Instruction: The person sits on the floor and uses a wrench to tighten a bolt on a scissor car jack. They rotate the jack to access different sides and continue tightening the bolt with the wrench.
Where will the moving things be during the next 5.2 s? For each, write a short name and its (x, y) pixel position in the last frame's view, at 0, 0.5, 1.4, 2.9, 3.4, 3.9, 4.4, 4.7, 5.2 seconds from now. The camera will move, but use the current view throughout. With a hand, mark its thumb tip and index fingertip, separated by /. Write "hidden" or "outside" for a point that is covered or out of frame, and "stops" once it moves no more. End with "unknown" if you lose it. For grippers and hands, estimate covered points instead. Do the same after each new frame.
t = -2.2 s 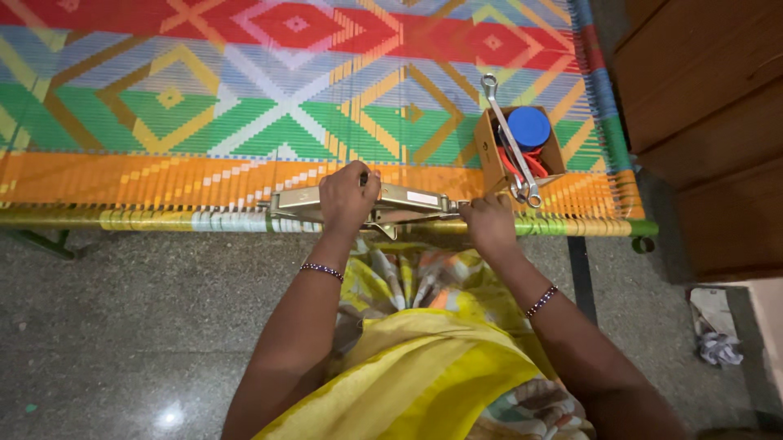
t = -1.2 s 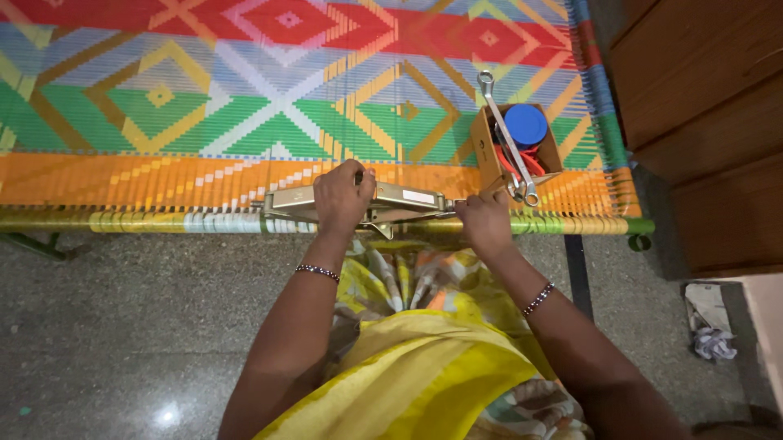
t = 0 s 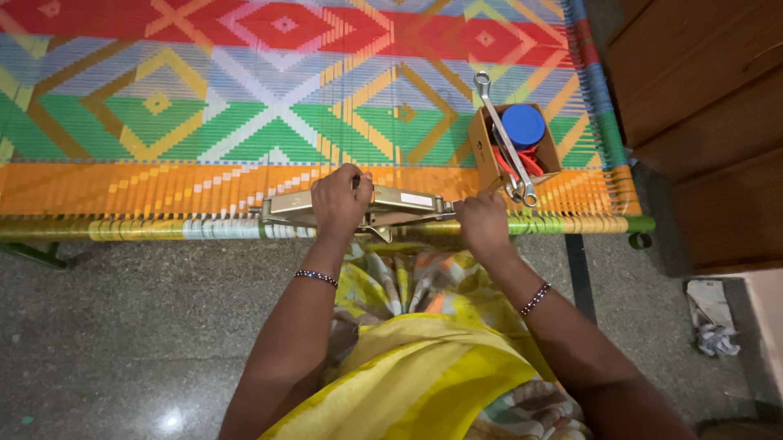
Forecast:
small silver open-end wrench: (450, 214) (457, 216) (458, 227) hidden (460, 219) (459, 223) (458, 227) (459, 235) (469, 207)
right hand: (464, 218)/(464, 218) (468, 220)/(467, 219) (462, 232)/(464, 231) (457, 212)/(456, 212) (471, 220)/(472, 219) (441, 207)/(441, 206) (459, 238)/(468, 234) (457, 244)/(463, 239) (464, 208)/(470, 204)

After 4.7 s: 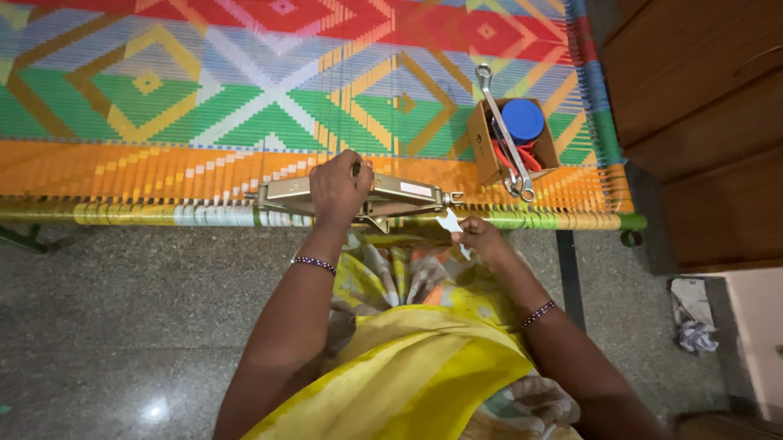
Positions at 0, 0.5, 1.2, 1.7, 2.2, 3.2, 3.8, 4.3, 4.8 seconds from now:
small silver open-end wrench: (455, 229) (467, 200) (460, 200) (467, 203) (465, 208) (453, 207) (448, 208) (443, 214) (438, 220)
right hand: (453, 237)/(459, 232) (462, 201)/(468, 197) (451, 207)/(456, 202) (464, 208)/(470, 203) (461, 210)/(467, 209) (462, 215)/(459, 212) (446, 216)/(455, 215) (438, 220)/(443, 222) (434, 220)/(435, 224)

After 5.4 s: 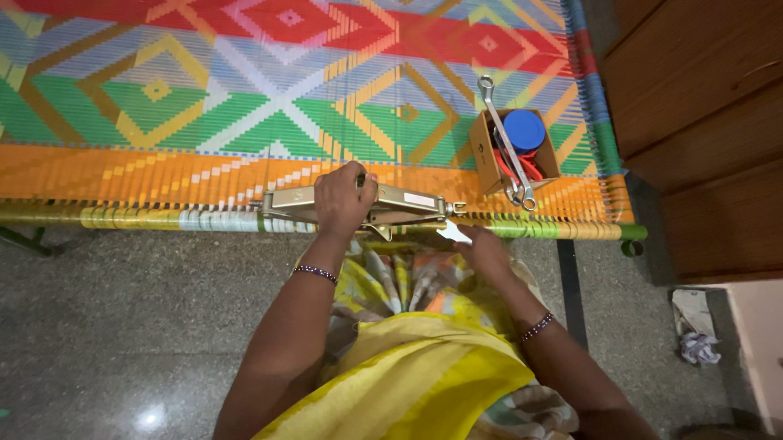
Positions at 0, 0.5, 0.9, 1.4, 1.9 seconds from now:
right hand: (454, 243)/(458, 225) (449, 268)/(454, 267) (452, 281)/(449, 272) (456, 292)/(461, 285) (450, 307)/(457, 303)

